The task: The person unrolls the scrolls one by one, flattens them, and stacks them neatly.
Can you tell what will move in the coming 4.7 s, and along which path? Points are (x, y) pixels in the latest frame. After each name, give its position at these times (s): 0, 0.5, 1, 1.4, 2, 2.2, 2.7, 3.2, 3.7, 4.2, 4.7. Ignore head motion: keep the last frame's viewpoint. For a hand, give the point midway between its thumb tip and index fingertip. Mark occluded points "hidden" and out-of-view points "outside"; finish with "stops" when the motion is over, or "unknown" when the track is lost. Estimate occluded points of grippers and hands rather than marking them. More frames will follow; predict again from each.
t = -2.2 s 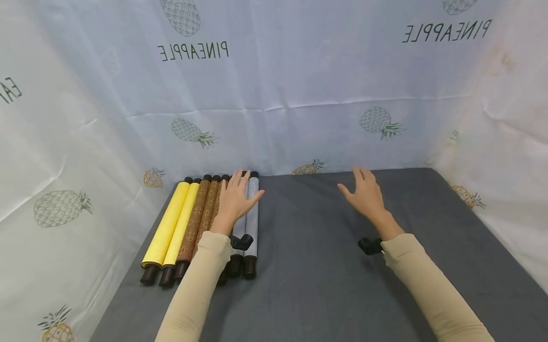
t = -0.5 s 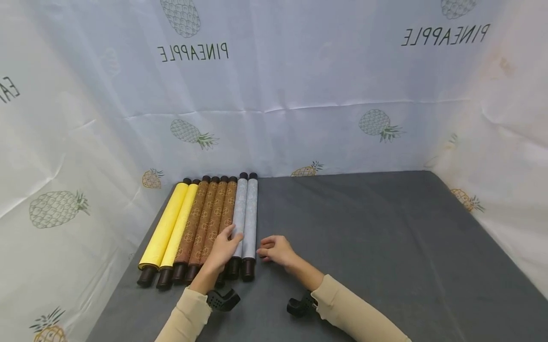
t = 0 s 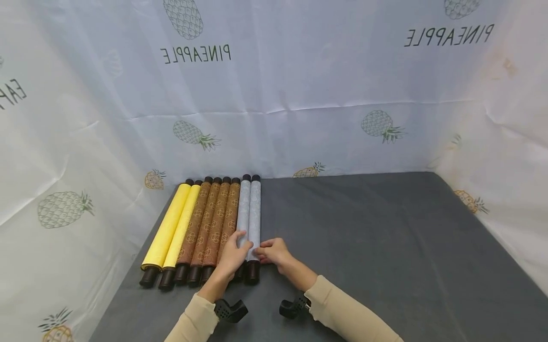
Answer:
light gray-blue scroll: (249, 224) (252, 225) (258, 223) (268, 223) (288, 222) (296, 221) (312, 222) (318, 222) stops
left hand: (246, 238) (240, 242) (250, 243) (260, 242) (281, 242) (289, 242) (305, 242) (311, 240) (315, 240) (316, 242) (309, 241)
right hand: (255, 252) (258, 255) (267, 254) (279, 253) (300, 253) (308, 253) (325, 253) (333, 253) (330, 246) (332, 244) (337, 243)

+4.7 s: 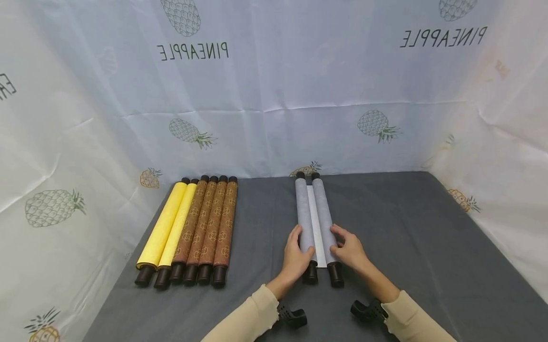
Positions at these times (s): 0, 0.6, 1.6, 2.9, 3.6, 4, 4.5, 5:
left hand: (307, 239) (308, 237) (299, 240) (294, 235) (289, 238) (286, 237) (283, 236) (281, 236)
right hand: (334, 241) (333, 241) (341, 242) (345, 237) (349, 240) (353, 239) (358, 237) (360, 237)

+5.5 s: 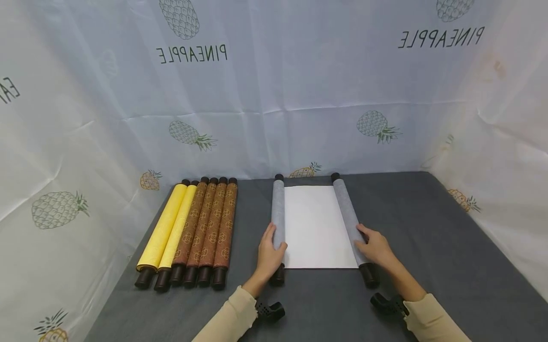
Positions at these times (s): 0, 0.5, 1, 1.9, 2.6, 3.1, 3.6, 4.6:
left hand: (279, 236) (276, 238) (274, 239) (267, 237) (265, 236) (265, 236) (263, 237) (258, 236)
right hand: (359, 236) (363, 239) (366, 239) (372, 239) (377, 238) (376, 238) (378, 240) (386, 238)

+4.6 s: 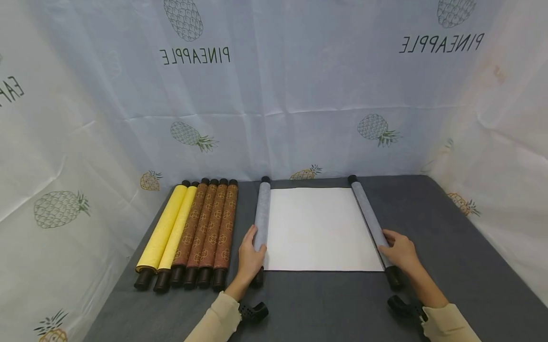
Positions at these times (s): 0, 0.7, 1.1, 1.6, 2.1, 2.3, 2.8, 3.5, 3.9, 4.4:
left hand: (259, 237) (256, 237) (254, 237) (255, 238) (254, 240) (253, 239) (251, 237) (248, 236) stops
right hand: (386, 241) (392, 240) (392, 240) (391, 241) (394, 243) (395, 243) (400, 241) (405, 241) stops

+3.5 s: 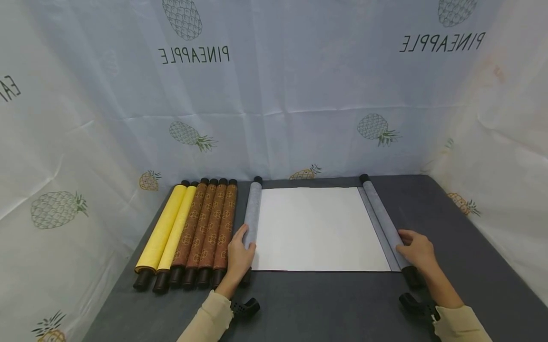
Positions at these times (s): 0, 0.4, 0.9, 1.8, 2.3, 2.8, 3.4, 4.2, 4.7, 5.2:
light gray-blue scroll: (318, 226) (318, 226) (318, 226) (318, 226) (321, 226) (324, 226) (328, 226) (331, 227) (334, 227) (336, 227)
right hand: (405, 241) (406, 241) (406, 241) (406, 242) (412, 242) (419, 241) (427, 240) (434, 241) (440, 242) (445, 243)

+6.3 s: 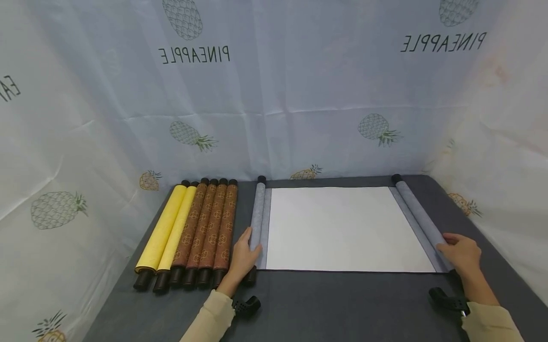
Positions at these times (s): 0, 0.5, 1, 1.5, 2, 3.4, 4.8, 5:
brown patterned scroll: (220, 228) (220, 228) (220, 228) (220, 228) (220, 228) (230, 222) (283, 189) (285, 190)
left hand: (254, 239) (247, 235) (218, 235) (205, 244) (211, 243) (225, 244) (281, 211) (285, 210)
right hand: (451, 244) (436, 234) (353, 230) (273, 249) (226, 261) (235, 248) (297, 227) (298, 225)

